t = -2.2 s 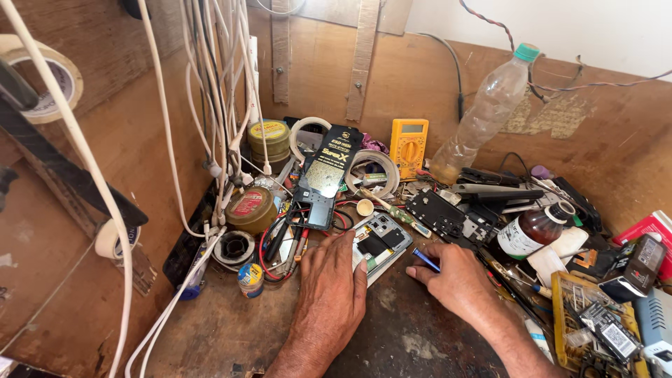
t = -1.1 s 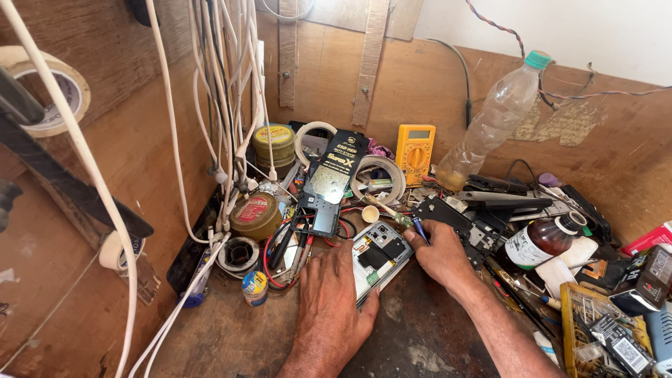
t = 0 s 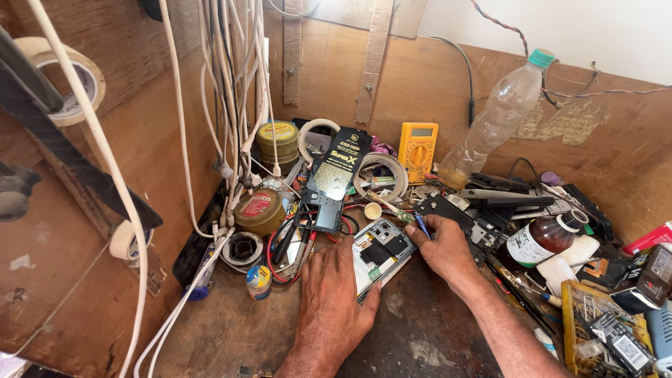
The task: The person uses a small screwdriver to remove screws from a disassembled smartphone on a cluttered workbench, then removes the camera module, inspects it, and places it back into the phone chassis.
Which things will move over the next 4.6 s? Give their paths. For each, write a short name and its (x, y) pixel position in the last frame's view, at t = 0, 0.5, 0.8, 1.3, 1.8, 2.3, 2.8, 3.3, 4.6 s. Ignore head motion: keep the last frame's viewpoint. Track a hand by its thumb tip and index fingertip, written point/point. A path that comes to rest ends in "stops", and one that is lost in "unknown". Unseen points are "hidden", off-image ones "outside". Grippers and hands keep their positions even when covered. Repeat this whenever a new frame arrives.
small blue screwdriver: (422, 226) (415, 226) (431, 223) (422, 226) (420, 228) (420, 226) (421, 226) (420, 227) (434, 205)
right hand: (409, 228)/(412, 232) (400, 229)/(410, 232) (419, 229)/(419, 238) (408, 229)/(411, 231) (405, 231)/(411, 231) (406, 230)/(412, 231) (407, 227)/(413, 233) (405, 228)/(414, 230) (432, 211)/(428, 215)

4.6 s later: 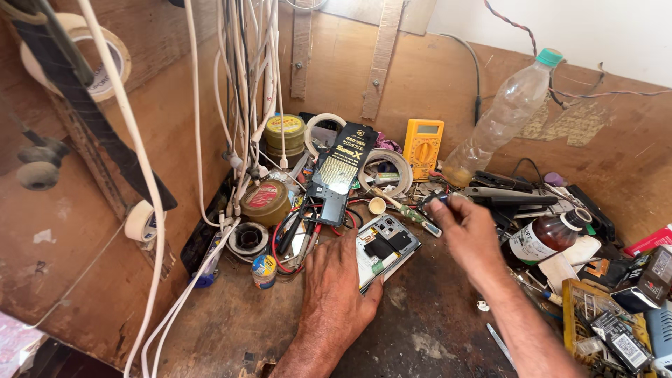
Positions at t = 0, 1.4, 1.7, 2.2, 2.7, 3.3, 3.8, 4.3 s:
small blue screwdriver: (437, 203) (441, 218) (441, 218) (440, 217) (429, 210) (432, 200) stops
right hand: (435, 209)/(431, 213) (445, 208)/(450, 197) (443, 207)/(449, 199) (443, 207)/(449, 199) (420, 201)/(435, 195) (414, 200)/(437, 187) (412, 201)/(433, 182) (417, 206)/(427, 191)

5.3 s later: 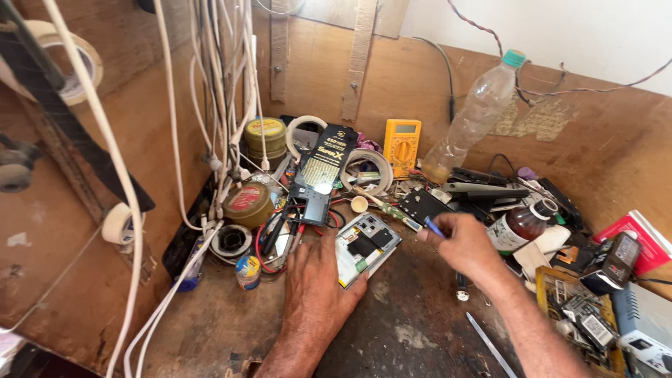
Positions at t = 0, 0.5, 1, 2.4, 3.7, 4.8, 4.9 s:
small blue screwdriver: (435, 228) (425, 239) (416, 219) (404, 216) (411, 205) stops
right hand: (423, 236)/(430, 239) (408, 249)/(424, 248) (401, 225)/(402, 229) (387, 222)/(393, 221) (400, 207)/(404, 213) (412, 200)/(418, 189) (412, 200)/(416, 191)

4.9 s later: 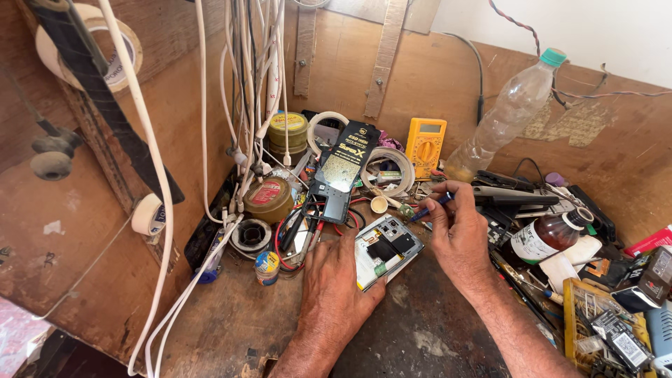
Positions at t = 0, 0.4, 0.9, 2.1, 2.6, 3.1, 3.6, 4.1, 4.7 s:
small blue screwdriver: (430, 208) (431, 208) (430, 208) (429, 193) (429, 193) (426, 196) (427, 198) (426, 195) (492, 197)
right hand: (432, 202)/(437, 193) (431, 202)/(439, 192) (431, 203)/(438, 193) (409, 197)/(428, 188) (412, 198)/(429, 185) (413, 206)/(423, 189) (409, 202)/(430, 190) (412, 204)/(420, 193) (483, 186)/(488, 177)

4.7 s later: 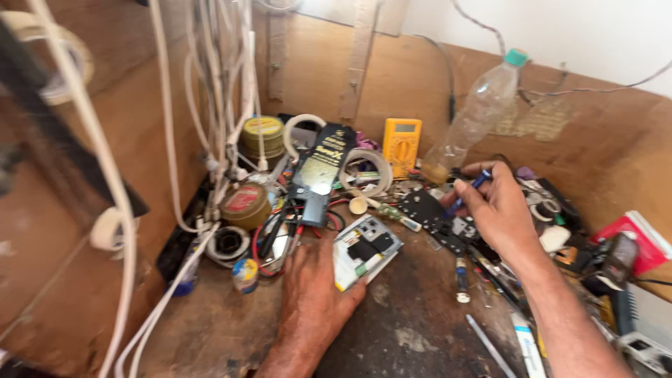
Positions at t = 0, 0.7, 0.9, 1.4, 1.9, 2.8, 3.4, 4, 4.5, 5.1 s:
small blue screwdriver: (467, 193) (447, 241) (445, 242) (425, 218) (386, 212) (384, 214) (383, 213) (383, 212) (396, 192) (396, 204)
right hand: (459, 183)/(463, 173) (428, 252)/(443, 247) (430, 251)/(443, 250) (414, 224)/(416, 226) (374, 217)/(381, 214) (369, 220)/(377, 219) (368, 219)/(376, 218) (368, 218)/(376, 215) (395, 193)/(394, 191) (396, 198)/(399, 187)

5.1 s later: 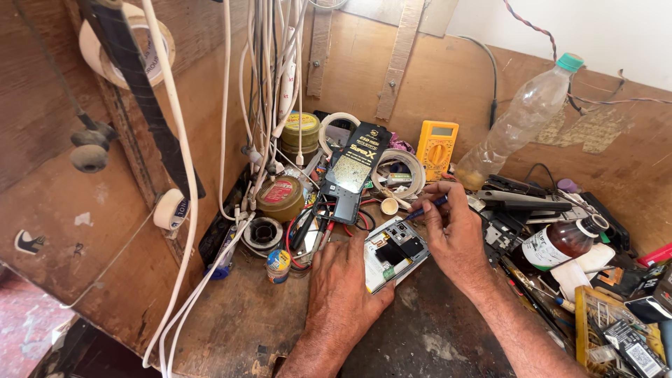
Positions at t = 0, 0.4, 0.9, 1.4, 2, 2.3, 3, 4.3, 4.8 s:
small blue screwdriver: (426, 208) (426, 208) (426, 208) (415, 195) (415, 191) (414, 190) (414, 188) (411, 193) (408, 193)
right hand: (427, 202)/(430, 191) (425, 203)/(428, 193) (425, 204)/(428, 193) (407, 199)/(413, 190) (405, 197)/(410, 186) (403, 195)/(414, 186) (400, 198)/(409, 183) (399, 194)/(417, 184) (394, 194)/(412, 184)

